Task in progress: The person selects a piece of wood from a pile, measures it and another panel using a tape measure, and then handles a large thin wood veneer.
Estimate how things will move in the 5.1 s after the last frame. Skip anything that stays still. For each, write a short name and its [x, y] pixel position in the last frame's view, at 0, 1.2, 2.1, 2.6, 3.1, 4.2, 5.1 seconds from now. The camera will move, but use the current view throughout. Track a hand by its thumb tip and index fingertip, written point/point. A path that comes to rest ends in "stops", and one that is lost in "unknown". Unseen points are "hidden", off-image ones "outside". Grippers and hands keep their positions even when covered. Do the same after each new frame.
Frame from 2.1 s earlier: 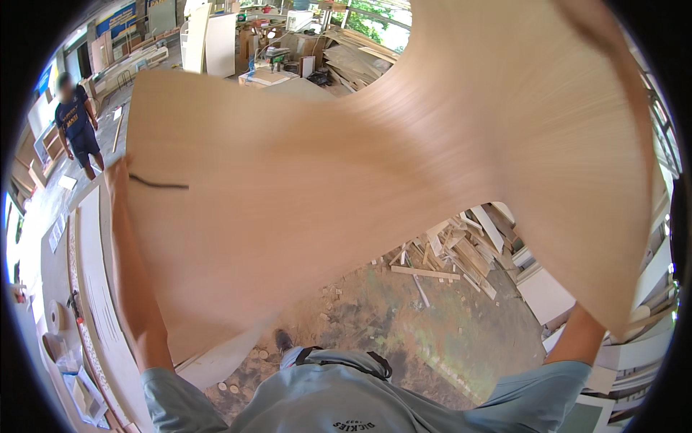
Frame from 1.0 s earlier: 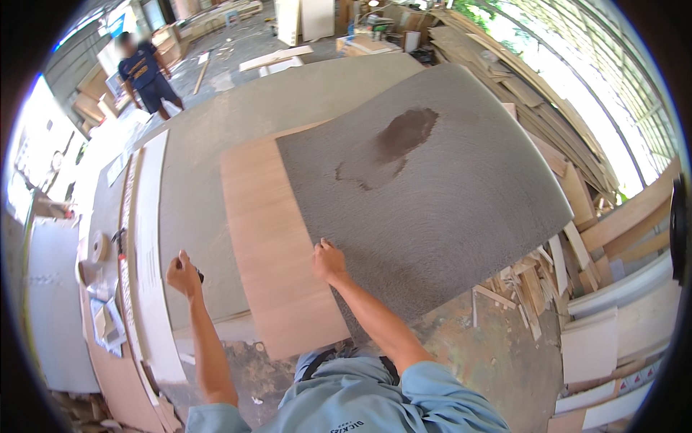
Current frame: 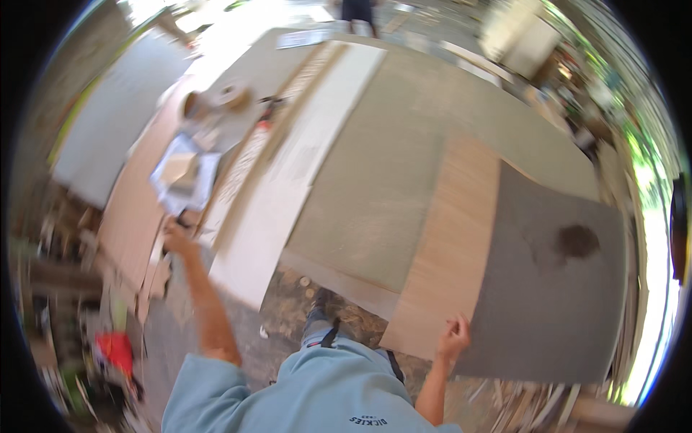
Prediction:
large wood veneer sheet with grey backing: [514, 265] [500, 281] [520, 283] [525, 276] [531, 291] [525, 284] [519, 292]
black tape measure: [182, 222] hidden [270, 260] hidden hidden hidden hidden
left hand: [176, 218]/[172, 220] [339, 283]/[329, 276] [367, 347]/[372, 338] [420, 376]/[415, 366] [456, 406]/[459, 392] [490, 389]/[489, 386] [493, 394]/[490, 393]
right hand: [454, 322]/[457, 314] [401, 413]/[400, 409] [549, 362]/[545, 363] [566, 346]/[558, 347] [573, 347]/[566, 345] [537, 341]/[532, 341] [531, 345]/[527, 346]

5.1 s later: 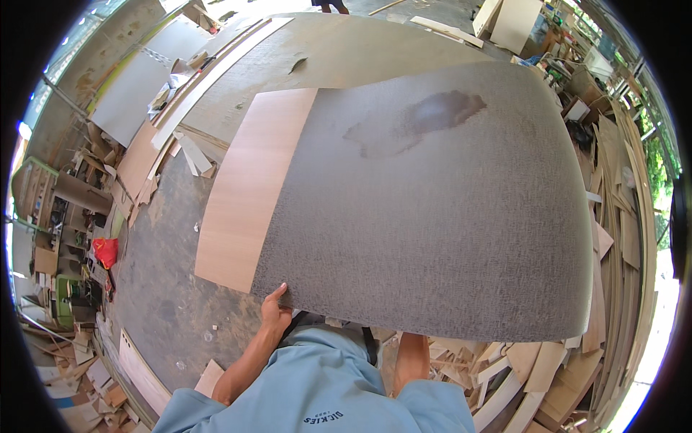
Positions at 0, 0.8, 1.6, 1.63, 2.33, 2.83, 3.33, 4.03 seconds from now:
large wood veneer sheet with grey backing: [395, 206] [414, 212] [418, 197] [419, 197] [394, 183] [415, 170] [418, 163] [427, 163]
small dark power plug: hidden hidden hidden hidden [427, 274] [441, 266] stops
left hand: [283, 286]/[282, 285] [263, 272]/[268, 270] [265, 251]/[267, 240] [266, 252]/[267, 242] [254, 245]/[255, 235] [265, 243]/[264, 239] [261, 239]/[262, 232] [260, 241]/[260, 232]
right hand: [418, 295]/[417, 298] [394, 273]/[396, 275] [425, 269]/[429, 270] [425, 268]/[430, 270] [430, 278]/[430, 277] [440, 271]/[439, 271] [437, 272]/[435, 272] [440, 263]/[438, 262]

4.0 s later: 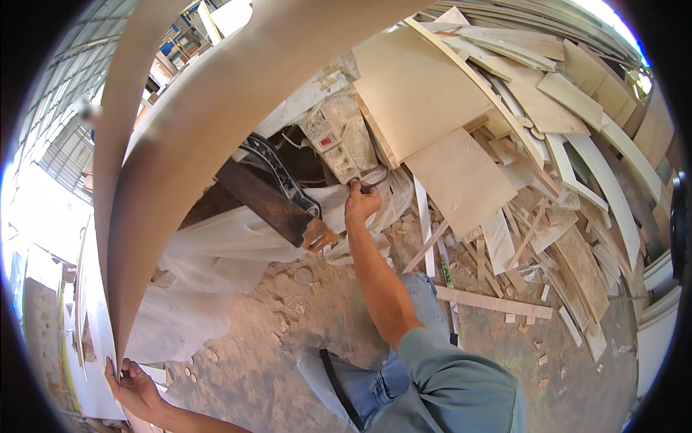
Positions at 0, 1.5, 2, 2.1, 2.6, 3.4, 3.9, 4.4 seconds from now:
large wood veneer sheet with grey backing: [195, 124] [143, 174] [153, 191] [151, 203] [155, 186] [76, 306] [67, 334] [82, 323]
left hand: [107, 360]/[109, 353] [174, 354]/[197, 351] [163, 416]/[186, 414] [160, 417]/[184, 423] [147, 380]/[160, 385] unknown
right hand: [358, 181]/[358, 185] [195, 256]/[265, 231] [302, 181]/[364, 180] [314, 161]/[374, 182] [340, 137]/[387, 148] [256, 242]/[358, 255] [178, 359]/[262, 358] [197, 387]/[286, 396]

